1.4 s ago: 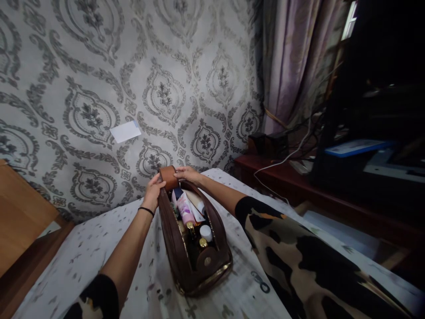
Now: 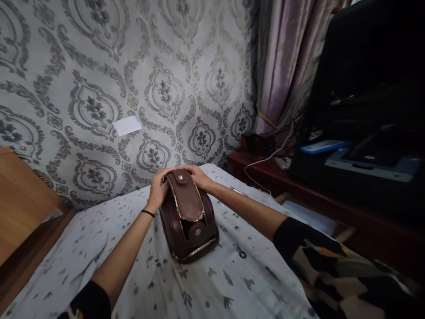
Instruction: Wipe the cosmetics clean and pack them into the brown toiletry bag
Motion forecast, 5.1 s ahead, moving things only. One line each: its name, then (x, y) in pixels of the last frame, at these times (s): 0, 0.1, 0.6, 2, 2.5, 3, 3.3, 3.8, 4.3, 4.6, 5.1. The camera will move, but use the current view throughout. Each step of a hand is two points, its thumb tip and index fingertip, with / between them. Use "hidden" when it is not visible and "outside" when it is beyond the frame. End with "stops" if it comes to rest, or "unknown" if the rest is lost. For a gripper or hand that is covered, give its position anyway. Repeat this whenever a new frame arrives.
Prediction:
left hand: (174, 176)/(177, 171) (174, 178)/(177, 172) (171, 190)/(179, 179) (164, 166)/(163, 166) unknown
right hand: (177, 177)/(174, 174) (179, 178)/(175, 174) (190, 183)/(184, 178) (172, 240)/(185, 199) (171, 243)/(186, 200) (173, 239)/(186, 201) (172, 239)/(186, 201) (174, 238)/(185, 202) (175, 242)/(184, 203) stops

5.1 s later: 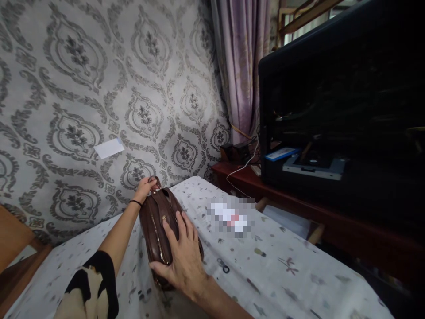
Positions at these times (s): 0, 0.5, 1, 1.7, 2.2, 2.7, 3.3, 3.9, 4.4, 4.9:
left hand: (159, 178)/(159, 177) (160, 183)/(160, 186) (153, 186)/(154, 186) (147, 192)/(144, 188) (153, 194)/(155, 188) (163, 184)/(160, 189) (165, 193)/(166, 195) (148, 194)/(146, 198) (148, 194)/(145, 199) (149, 207)/(146, 211)
right hand: (155, 267)/(163, 221) (153, 266)/(162, 221) (156, 259)/(164, 221) (154, 260)/(163, 220) (155, 257)/(164, 220) (156, 257)/(165, 220) (156, 254)/(166, 219) (159, 252)/(161, 225) (161, 249)/(157, 228) (165, 245)/(159, 231)

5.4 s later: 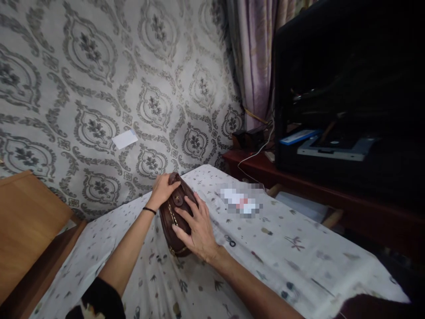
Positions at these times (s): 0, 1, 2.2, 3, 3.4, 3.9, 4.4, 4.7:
left hand: (179, 182)/(175, 181) (181, 182)/(176, 188) (164, 194)/(164, 199) (175, 195)/(177, 187) (181, 184)/(178, 189) (181, 185)/(177, 190) (183, 184)/(181, 188) (181, 183)/(177, 189)
right hand: (175, 224)/(175, 209) (178, 219)/(181, 201) (179, 222)/(180, 202) (189, 213)/(193, 197) (196, 216)/(198, 216) (192, 219)/(187, 212) (195, 215)/(194, 205) (191, 221)/(190, 213)

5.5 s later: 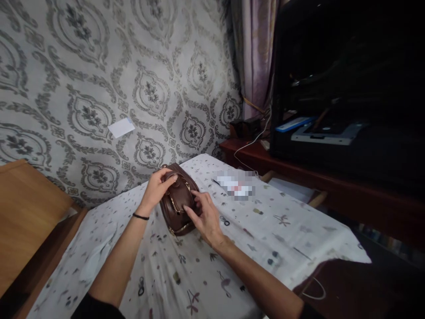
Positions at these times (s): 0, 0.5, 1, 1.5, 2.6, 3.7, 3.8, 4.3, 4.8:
left hand: (178, 177)/(176, 178) (168, 190)/(167, 191) (168, 189)/(164, 195) (172, 200)/(166, 207) (186, 176)/(183, 182) (181, 189)/(180, 191) (178, 193)/(175, 196) (173, 197)/(168, 201) (175, 196)/(172, 199)
right hand: (187, 205)/(190, 192) (184, 211)/(175, 203) (182, 214)/(175, 205) (185, 214)/(174, 206) (189, 204)/(192, 206) (189, 204)/(188, 192) stops

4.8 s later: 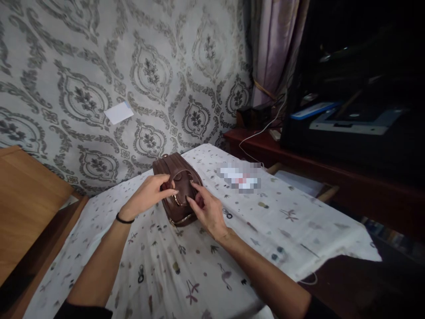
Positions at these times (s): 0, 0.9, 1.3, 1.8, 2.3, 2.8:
left hand: (177, 188)/(172, 190) (171, 190)/(172, 187) (171, 190)/(171, 189) (171, 193)/(172, 191) (174, 194)/(174, 197) (191, 179)/(191, 179)
right hand: (190, 197)/(189, 184) (180, 203)/(182, 194) (181, 202)/(182, 194) (182, 202)/(182, 195) (189, 199)/(189, 195) (197, 193)/(195, 197)

